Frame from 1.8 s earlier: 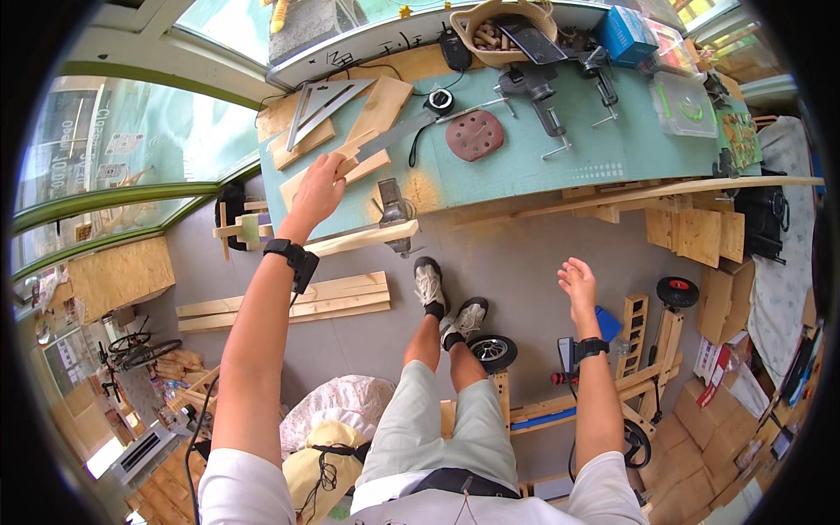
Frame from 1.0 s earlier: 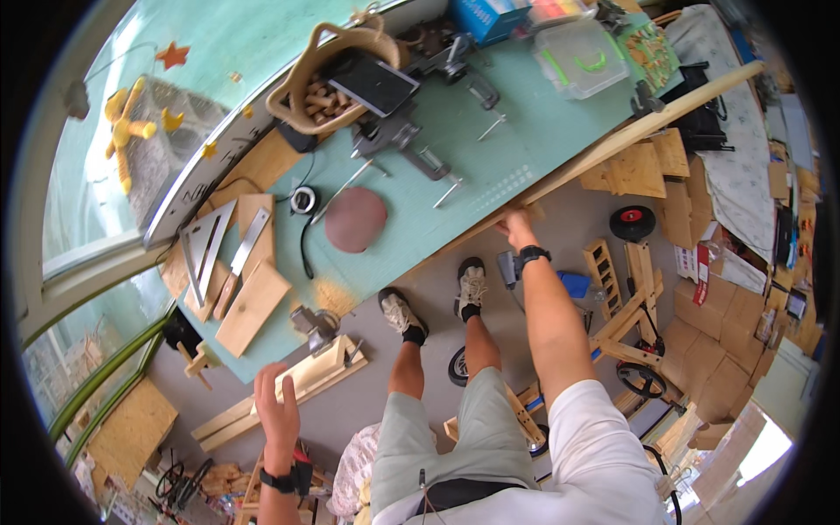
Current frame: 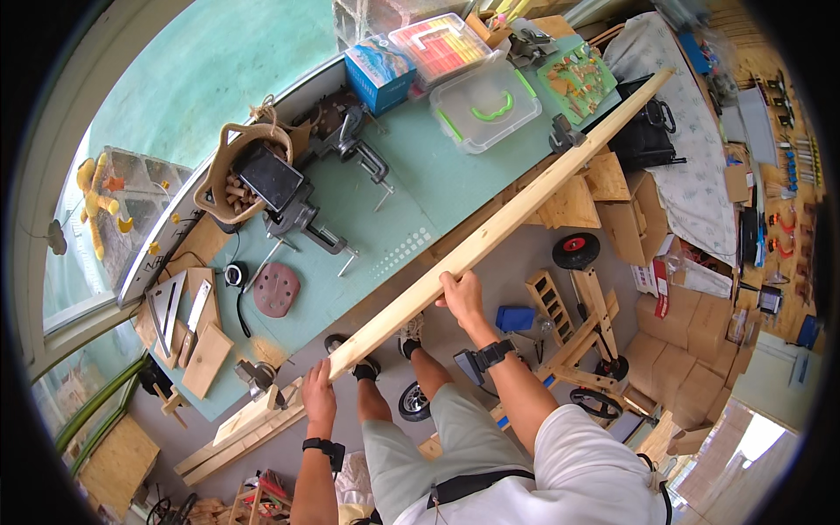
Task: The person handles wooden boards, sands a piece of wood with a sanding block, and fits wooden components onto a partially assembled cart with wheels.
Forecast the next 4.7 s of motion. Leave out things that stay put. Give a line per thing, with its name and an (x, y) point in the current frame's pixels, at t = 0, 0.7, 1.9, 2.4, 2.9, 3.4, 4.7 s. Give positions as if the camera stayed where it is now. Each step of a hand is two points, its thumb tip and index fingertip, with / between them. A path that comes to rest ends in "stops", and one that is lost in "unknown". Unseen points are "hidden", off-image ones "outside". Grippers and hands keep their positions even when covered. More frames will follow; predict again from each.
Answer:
long wooden plank: (486, 238) (486, 244) (383, 147) (352, 183) (393, 171) (378, 265) (309, 436)
left hand: (324, 384)/(325, 360) (321, 405)/(323, 381) (218, 345)/(204, 322) (254, 294)/(239, 288) (281, 298)/(267, 294) (240, 389)/(226, 396) (285, 431)/(292, 426)
right hand: (443, 274)/(442, 284) (505, 213)/(498, 213) (442, 101)/(446, 101) (464, 115)/(466, 108) (454, 141)/(471, 134) (562, 112)/(539, 114) (581, 322)/(572, 316)

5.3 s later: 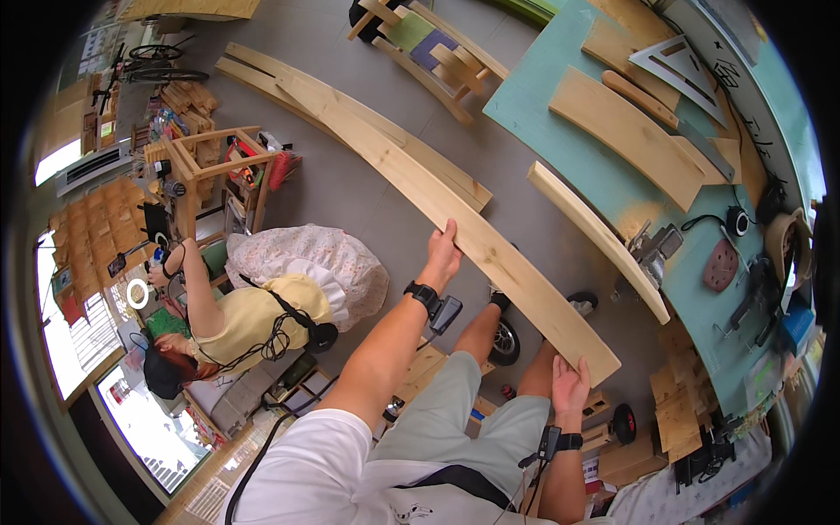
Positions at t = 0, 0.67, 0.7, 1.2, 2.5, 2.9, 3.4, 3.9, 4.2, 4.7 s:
long wooden plank: (440, 207) (391, 154) (390, 145) (363, 120) stops
left hand: (450, 218)/(455, 220) (416, 281)/(418, 280) (414, 287)/(418, 286) (425, 302)/(424, 305) (633, 402)/(625, 399) (632, 405)/(624, 400) (633, 404)/(625, 400) (640, 401)/(634, 398) (655, 423)/(648, 420) (665, 443)/(660, 439)
right hand: (585, 361)/(581, 347) (505, 253)/(510, 249) (501, 248)/(507, 244) (616, 399)/(616, 395) (725, 410)/(721, 409) (722, 409)/(720, 409) (715, 417)/(713, 419) (714, 425)/(714, 420) (721, 429)/(718, 420) (718, 431)/(721, 424)

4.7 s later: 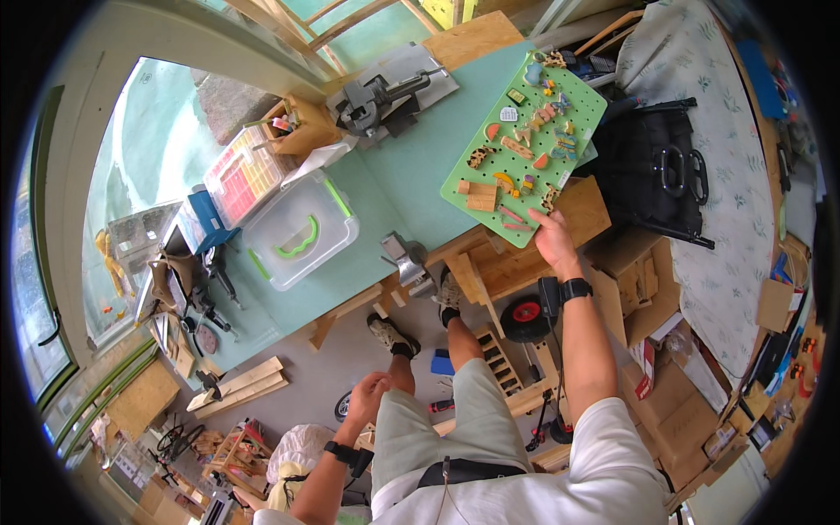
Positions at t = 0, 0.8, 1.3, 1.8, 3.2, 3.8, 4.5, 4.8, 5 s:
green pegboard with wooden figures: (524, 146) (384, 295) (202, 451) (198, 472) (187, 474) (185, 490) (199, 491) stops
left hand: (385, 380)/(389, 378) (335, 385)/(344, 376) (215, 447)/(217, 429) (224, 467)/(221, 454) (208, 476)/(205, 468) (201, 477)/(200, 475) (213, 473)/(213, 473) (216, 474)/(217, 474) (220, 475)/(221, 475)
right hand: (533, 208)/(528, 195) (505, 362)/(497, 320) (260, 441)/(249, 413) (207, 439)/(207, 428) (160, 429)/(171, 427) (180, 390)/(188, 383) (193, 383)/(199, 378) stops

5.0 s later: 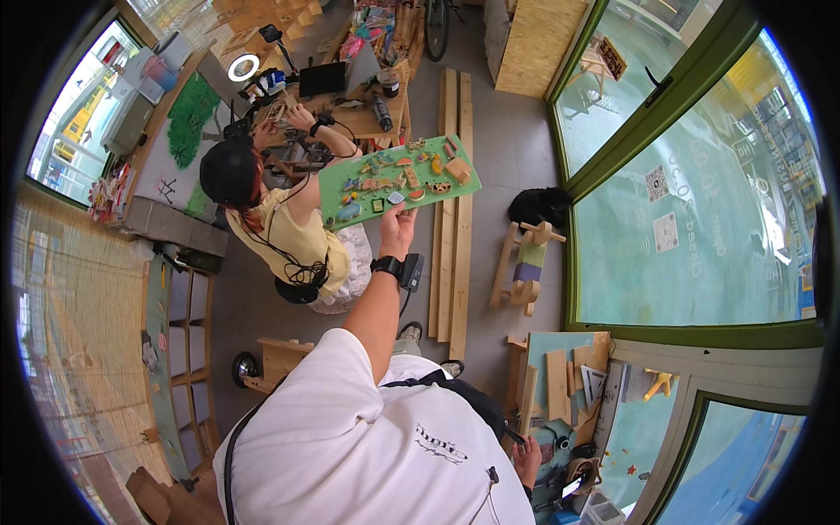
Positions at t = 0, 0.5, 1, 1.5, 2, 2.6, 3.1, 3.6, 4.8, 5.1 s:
green pegboard with wooden figures: (400, 181) (398, 176) (416, 179) (434, 169) (435, 132) (426, 119) (420, 121) (428, 123) (559, 321) (546, 359)
left hand: (400, 203)/(396, 196) (398, 193)/(396, 192) (412, 196)/(411, 192) (430, 190)/(429, 185) (438, 158)/(437, 153) (429, 143)/(426, 139) (425, 144)/(422, 140) (427, 148)/(425, 145) (512, 305)/(522, 309) (504, 337)/(511, 341)
right hand: (534, 439)/(531, 436) (535, 435)/(532, 432) (538, 438)/(534, 435) (538, 433)/(536, 430) (529, 402)/(525, 399) (532, 384)/(528, 383) (539, 372)/(534, 370) (523, 382)/(520, 380) (567, 382)/(575, 392) (541, 413)/(550, 418)

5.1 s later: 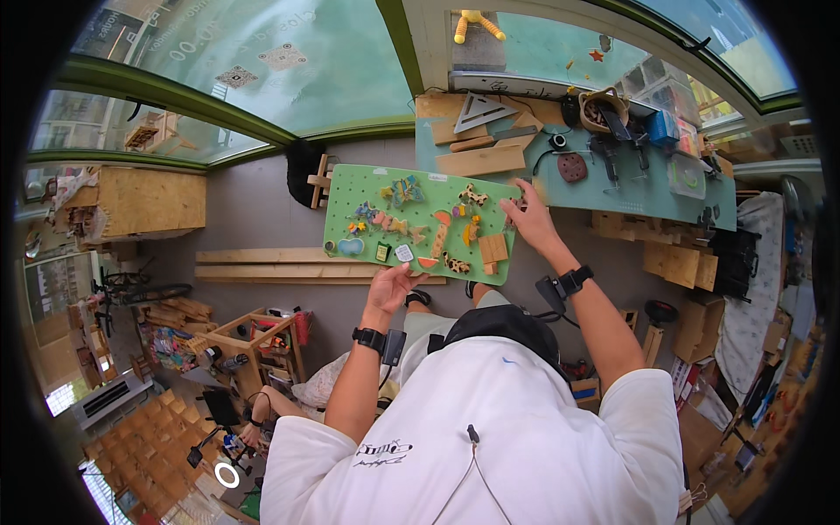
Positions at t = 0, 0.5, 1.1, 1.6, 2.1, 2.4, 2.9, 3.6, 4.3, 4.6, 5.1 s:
green pegboard with wooden figures: (420, 222) (446, 211) (485, 208) (605, 197) (670, 200) (677, 184) (670, 177) stops
left hand: (405, 265)/(412, 251) (427, 257)/(432, 243) (465, 253)/(469, 241) (579, 235)/(579, 225) (655, 231)/(654, 225) (668, 211)/(664, 208) (667, 206)/(663, 205) (541, 254)/(540, 251) (473, 276)/(473, 273) (455, 251)/(455, 248) (491, 248)/(488, 248)
right hand: (502, 208)/(513, 188) (532, 199)/(534, 188) (562, 255)/(553, 236) (640, 259)/(636, 238) (681, 257)/(677, 248) (685, 248)/(680, 242) (660, 335)/(657, 331) (655, 270)/(650, 267) (640, 240)/(633, 236) (638, 255)/(632, 251) (631, 267)/(625, 263)

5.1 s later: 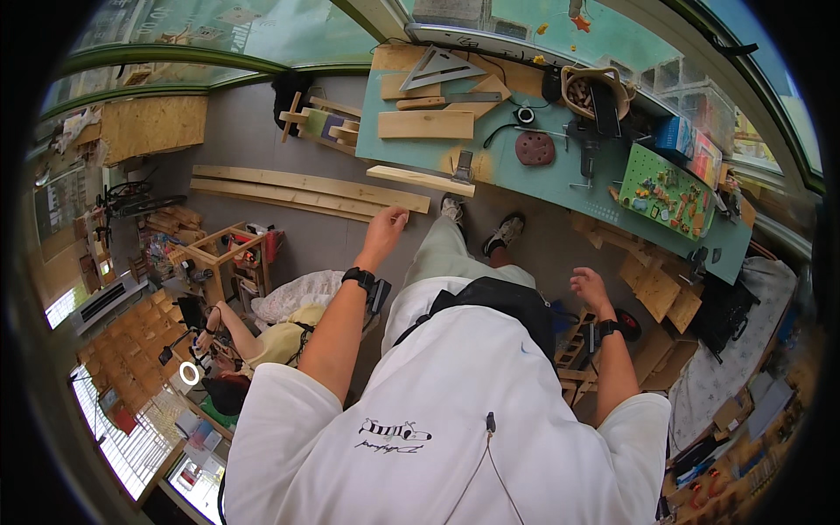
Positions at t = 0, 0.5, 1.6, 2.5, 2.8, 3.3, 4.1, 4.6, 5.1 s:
short pale wooden board: (420, 180) (426, 190) (432, 149) (432, 141) (431, 138) (392, 109) (402, 123) (412, 137) (404, 147)
round sanding block: (534, 148) (534, 148) (539, 151) (475, 105) (471, 103) (510, 124) (537, 174) (549, 152) (549, 152)
left hand: (404, 217)/(405, 216) (424, 196)/(435, 184) (437, 149)/(432, 141) (434, 144)/(425, 136) (429, 146)/(419, 136) (388, 98)/(389, 100) (399, 120)/(389, 115) (423, 143)/(422, 131) (416, 152)/(416, 144)
right hand: (577, 276)/(574, 269) (458, 221)/(463, 207) (537, 153)/(542, 143) (471, 93)/(482, 100) (466, 96)/(477, 102) (508, 114)/(516, 118) (541, 172)/(551, 170) (541, 179)/(547, 170) (493, 164)/(494, 154)

